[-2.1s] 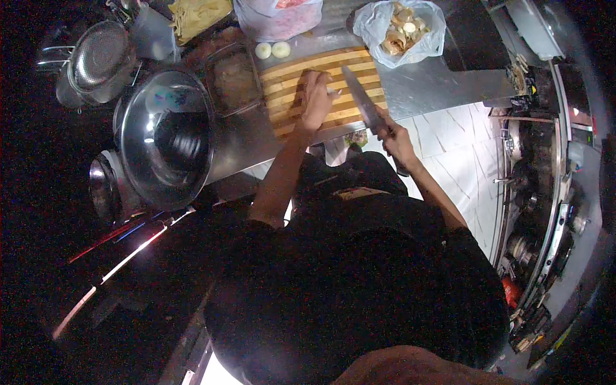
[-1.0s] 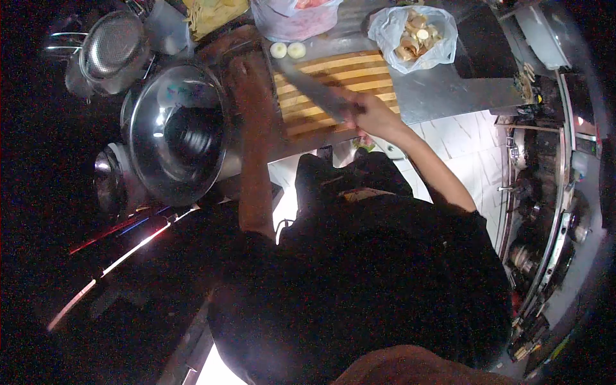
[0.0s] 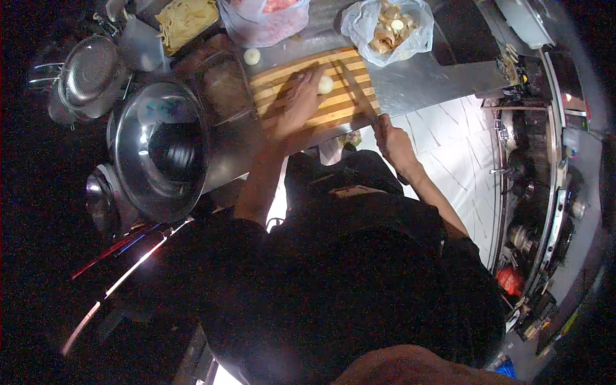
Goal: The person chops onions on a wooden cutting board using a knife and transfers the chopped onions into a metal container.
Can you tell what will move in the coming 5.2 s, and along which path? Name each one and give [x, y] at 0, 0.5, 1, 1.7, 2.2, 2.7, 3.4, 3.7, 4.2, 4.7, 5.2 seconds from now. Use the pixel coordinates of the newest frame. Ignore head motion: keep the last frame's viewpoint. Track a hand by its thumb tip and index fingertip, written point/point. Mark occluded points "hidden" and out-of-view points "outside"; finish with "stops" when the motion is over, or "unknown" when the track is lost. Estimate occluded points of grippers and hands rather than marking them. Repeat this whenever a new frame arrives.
kitchen knife: [367, 108] [350, 109] [344, 107] [356, 107] [355, 107] [354, 110] stops
left hand: [326, 98]/[325, 70] [326, 87]/[318, 81] [325, 86]/[317, 80] [327, 85]/[321, 82] [323, 87]/[323, 88] [325, 86]/[323, 85] [319, 89]/[321, 86] stops
right hand: [378, 130]/[381, 122] [368, 135]/[372, 131] [359, 130]/[360, 118] [368, 124]/[371, 117] [365, 126]/[369, 118] [366, 132]/[369, 120] [358, 128]/[360, 116] [366, 130]/[367, 121] [356, 125]/[358, 115] [364, 131]/[367, 122] [363, 127]/[365, 122]

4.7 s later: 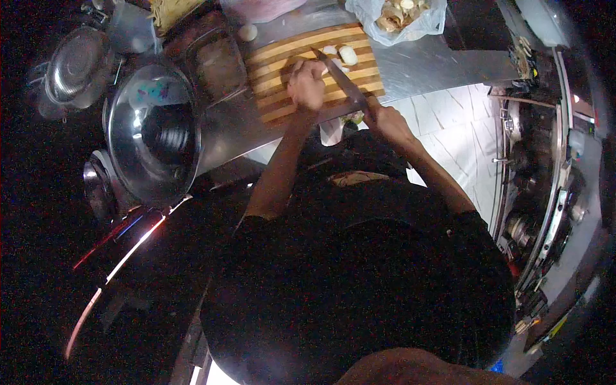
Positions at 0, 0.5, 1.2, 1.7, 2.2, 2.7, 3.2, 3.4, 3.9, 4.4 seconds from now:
right hand: [367, 113]/[370, 104] [365, 110]/[368, 104] [367, 103]/[367, 88] [357, 108]/[360, 96] [356, 112]/[362, 102] [352, 110]/[357, 101] [360, 117]/[365, 104] [361, 119]/[366, 108] [356, 106]/[361, 99] [355, 117]/[360, 105]

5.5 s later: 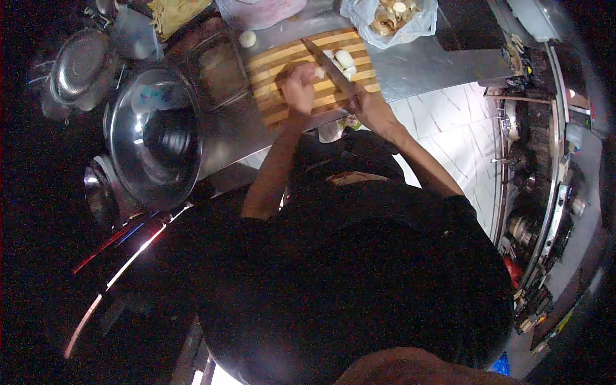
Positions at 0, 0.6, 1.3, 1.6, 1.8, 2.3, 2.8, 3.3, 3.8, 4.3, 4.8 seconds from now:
kitchen knife: [340, 80] [318, 80] [345, 86] [346, 85] [343, 89] [343, 89] [346, 88] [349, 96] [343, 90] [339, 89] [338, 89]
peeled white onion: [336, 65] [337, 58] [332, 64] [334, 63] [334, 65] [335, 65] [336, 65] [347, 71] [333, 66] stops
left hand: [312, 71]/[312, 67] [355, 59]/[353, 48] [298, 68]/[297, 62] [307, 70]/[303, 63] [315, 69]/[312, 65] [314, 70]/[311, 68] [315, 71]/[308, 65] [348, 32]/[343, 20] [309, 72]/[306, 66] [311, 72]/[309, 69] [308, 73]/[308, 71]
right hand: [351, 102]/[356, 94] [343, 113]/[347, 102] [355, 107]/[357, 99] [357, 104]/[358, 93] [356, 107]/[357, 92] [357, 108]/[359, 98] [357, 106]/[356, 88] [359, 118]/[363, 105] [359, 116]/[366, 107] [353, 108]/[354, 94] [350, 108]/[350, 94]

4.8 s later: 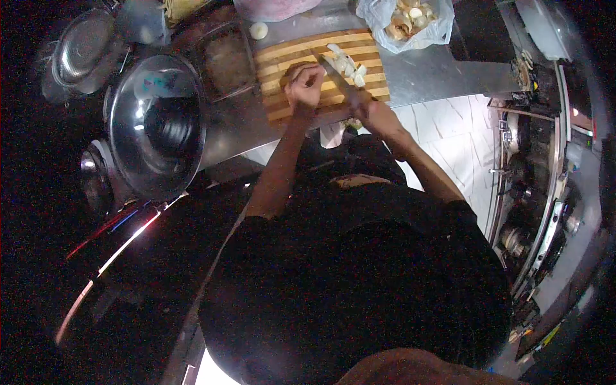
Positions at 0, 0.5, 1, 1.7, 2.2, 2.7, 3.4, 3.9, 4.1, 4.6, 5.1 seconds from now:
kitchen knife: [347, 90] [345, 92] [343, 92] [343, 90] [346, 90] [347, 92] [360, 89] [398, 108] [376, 97] [356, 99] [283, 75]
peeled white onion: [345, 65] [344, 66] [342, 65] [342, 64] [343, 65] [343, 66] [346, 70] [356, 74] [361, 66] [336, 63] [238, 38]
left hand: [319, 71]/[319, 69] [320, 70]/[319, 69] [321, 72]/[319, 69] [321, 74]/[319, 70] [320, 71]/[319, 69] [322, 73]/[320, 69] [359, 89]/[339, 61] [354, 62]/[344, 40] [370, 71]/[357, 55] [342, 58]/[340, 54] [249, 25]/[242, 21]
right hand: [358, 110]/[359, 95] [354, 111]/[359, 100] [353, 111]/[355, 100] [356, 111]/[357, 99] [356, 110]/[356, 95] [359, 114]/[360, 101] [374, 105]/[377, 97] [405, 132]/[411, 126] [381, 119]/[382, 112] [355, 112]/[357, 111] [291, 88]/[290, 82]

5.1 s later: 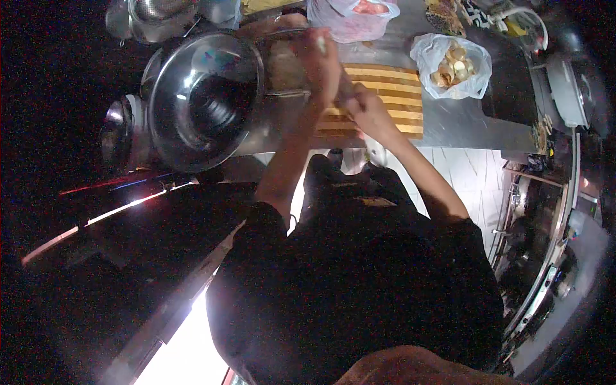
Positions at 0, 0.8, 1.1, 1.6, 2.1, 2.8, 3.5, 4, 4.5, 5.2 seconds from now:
kitchen knife: [345, 89] [381, 85] [393, 117] [399, 123] [390, 121] [388, 125] [387, 126] [392, 127] [395, 131] [388, 129]
peeled white onion: [321, 43] [302, 52] [296, 62] stops
peeled white onion: [324, 45] [324, 45] [324, 44] [324, 42] [362, 73] [370, 97] [373, 95] [373, 99] stops
left hand: [331, 36]/[326, 31] [291, 43]/[286, 42] [331, 49]/[330, 48] [328, 44]/[325, 43] [361, 82]/[362, 65] [371, 100]/[364, 89] [375, 101]/[370, 89] [372, 99]/[367, 93] [374, 101]/[371, 99] [371, 100]/[368, 98]
right hand: [349, 101]/[348, 97] [392, 102]/[393, 100] [407, 144]/[405, 140] [402, 145]/[401, 135] [395, 139]/[395, 133] [401, 159]/[408, 147] [391, 144]/[393, 135] [404, 156]/[407, 138] [403, 157]/[409, 147] [391, 151]/[396, 142]

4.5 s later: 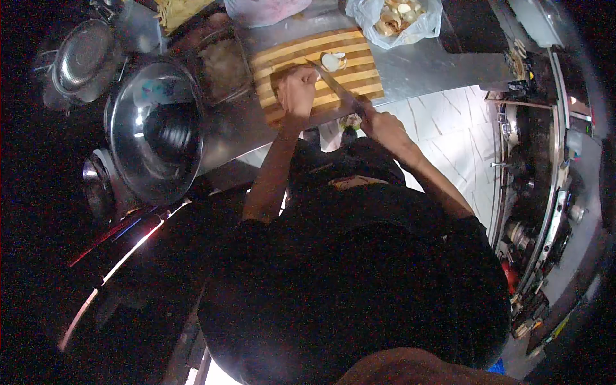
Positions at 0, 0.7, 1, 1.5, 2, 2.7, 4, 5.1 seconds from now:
kitchen knife: [347, 98] [341, 98] [344, 97] [341, 97] [339, 94] [345, 94] [340, 93] [336, 86]
peeled white onion: [317, 74] [316, 76] [316, 76] [316, 76] [316, 74] [323, 69] [326, 67] [327, 66]
right hand: [364, 123]/[368, 110] [350, 120]/[354, 108] [360, 124]/[363, 114] [358, 119]/[361, 110] [358, 120]/[359, 110] [363, 117]/[366, 106] [354, 115]/[358, 104] [348, 107]/[352, 97]

